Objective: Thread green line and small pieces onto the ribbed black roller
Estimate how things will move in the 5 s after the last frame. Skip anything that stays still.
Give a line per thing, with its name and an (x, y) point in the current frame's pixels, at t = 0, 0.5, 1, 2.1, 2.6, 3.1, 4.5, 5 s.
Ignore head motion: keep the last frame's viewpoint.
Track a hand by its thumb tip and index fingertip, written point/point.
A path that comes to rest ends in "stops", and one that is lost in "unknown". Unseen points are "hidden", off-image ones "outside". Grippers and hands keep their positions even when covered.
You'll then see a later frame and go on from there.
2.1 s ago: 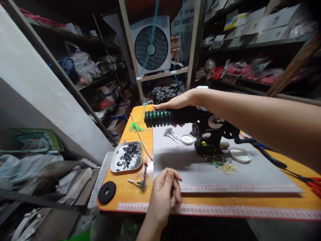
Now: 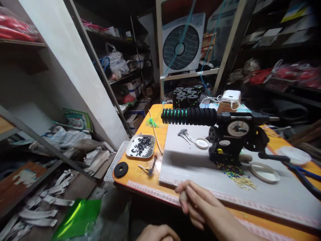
orange-tipped bundle of small pieces: (143, 168) (143, 168) (143, 168) (143, 168) (143, 168) (143, 168) (143, 168) (147, 160)

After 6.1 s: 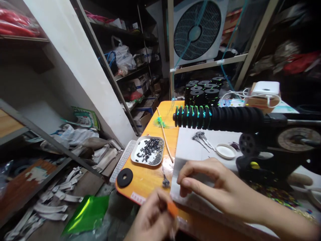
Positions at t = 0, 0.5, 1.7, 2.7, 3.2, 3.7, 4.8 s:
orange-tipped bundle of small pieces: (172, 210) hidden (169, 188) (161, 198) (156, 205) (157, 210) (160, 207)
right hand: (180, 179)/(181, 192) (181, 183)/(177, 187) (179, 185)/(173, 191) (188, 194)/(179, 198) (186, 196)/(180, 202) (183, 207)/(178, 209) (183, 194)/(177, 200)

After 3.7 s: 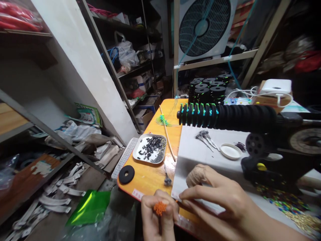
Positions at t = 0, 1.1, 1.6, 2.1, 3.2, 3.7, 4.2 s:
orange-tipped bundle of small pieces: (160, 208) (162, 206) (153, 194) (151, 166) (147, 173) stops
gray-tipped bundle of small pieces: (168, 179) (168, 179) (168, 179) (168, 179) outside outside outside
left hand: (164, 205)/(167, 209) (168, 203)/(172, 210) (159, 194)/(163, 198) (146, 170)/(151, 170) outside unknown
right hand: (186, 206)/(181, 208) (187, 194)/(181, 200) (190, 207)/(182, 209) (198, 180)/(194, 186) (194, 177)/(190, 182) (194, 183)/(190, 187) (196, 188)/(192, 190)

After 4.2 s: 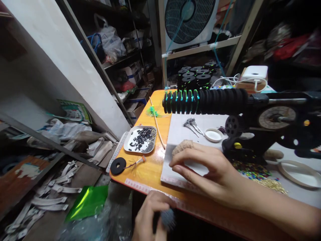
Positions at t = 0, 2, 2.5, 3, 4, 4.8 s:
gray-tipped bundle of small pieces: (167, 219) hidden hidden hidden (143, 139) (138, 152)
right hand: (178, 168)/(174, 170) (172, 190)/(171, 190) (174, 189)/(171, 191) (172, 179)/(167, 185) (174, 166)/(169, 170) (168, 166)/(165, 167)

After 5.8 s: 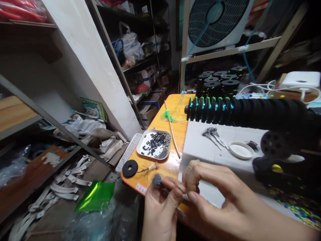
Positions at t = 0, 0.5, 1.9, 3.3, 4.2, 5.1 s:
gray-tipped bundle of small pieces: (157, 181) (159, 195) (137, 181) (170, 186) (152, 191) (158, 190)
left hand: (182, 187)/(174, 192) (188, 190)/(178, 185) (162, 175)/(165, 173) (176, 183)/(177, 179) (159, 185)/(162, 198) (164, 186)/(166, 193)
right hand: (190, 190)/(190, 200) (184, 188)/(183, 196) (182, 204)/(178, 204) (182, 184)/(180, 193) (177, 191)/(177, 200) (178, 187)/(174, 194)

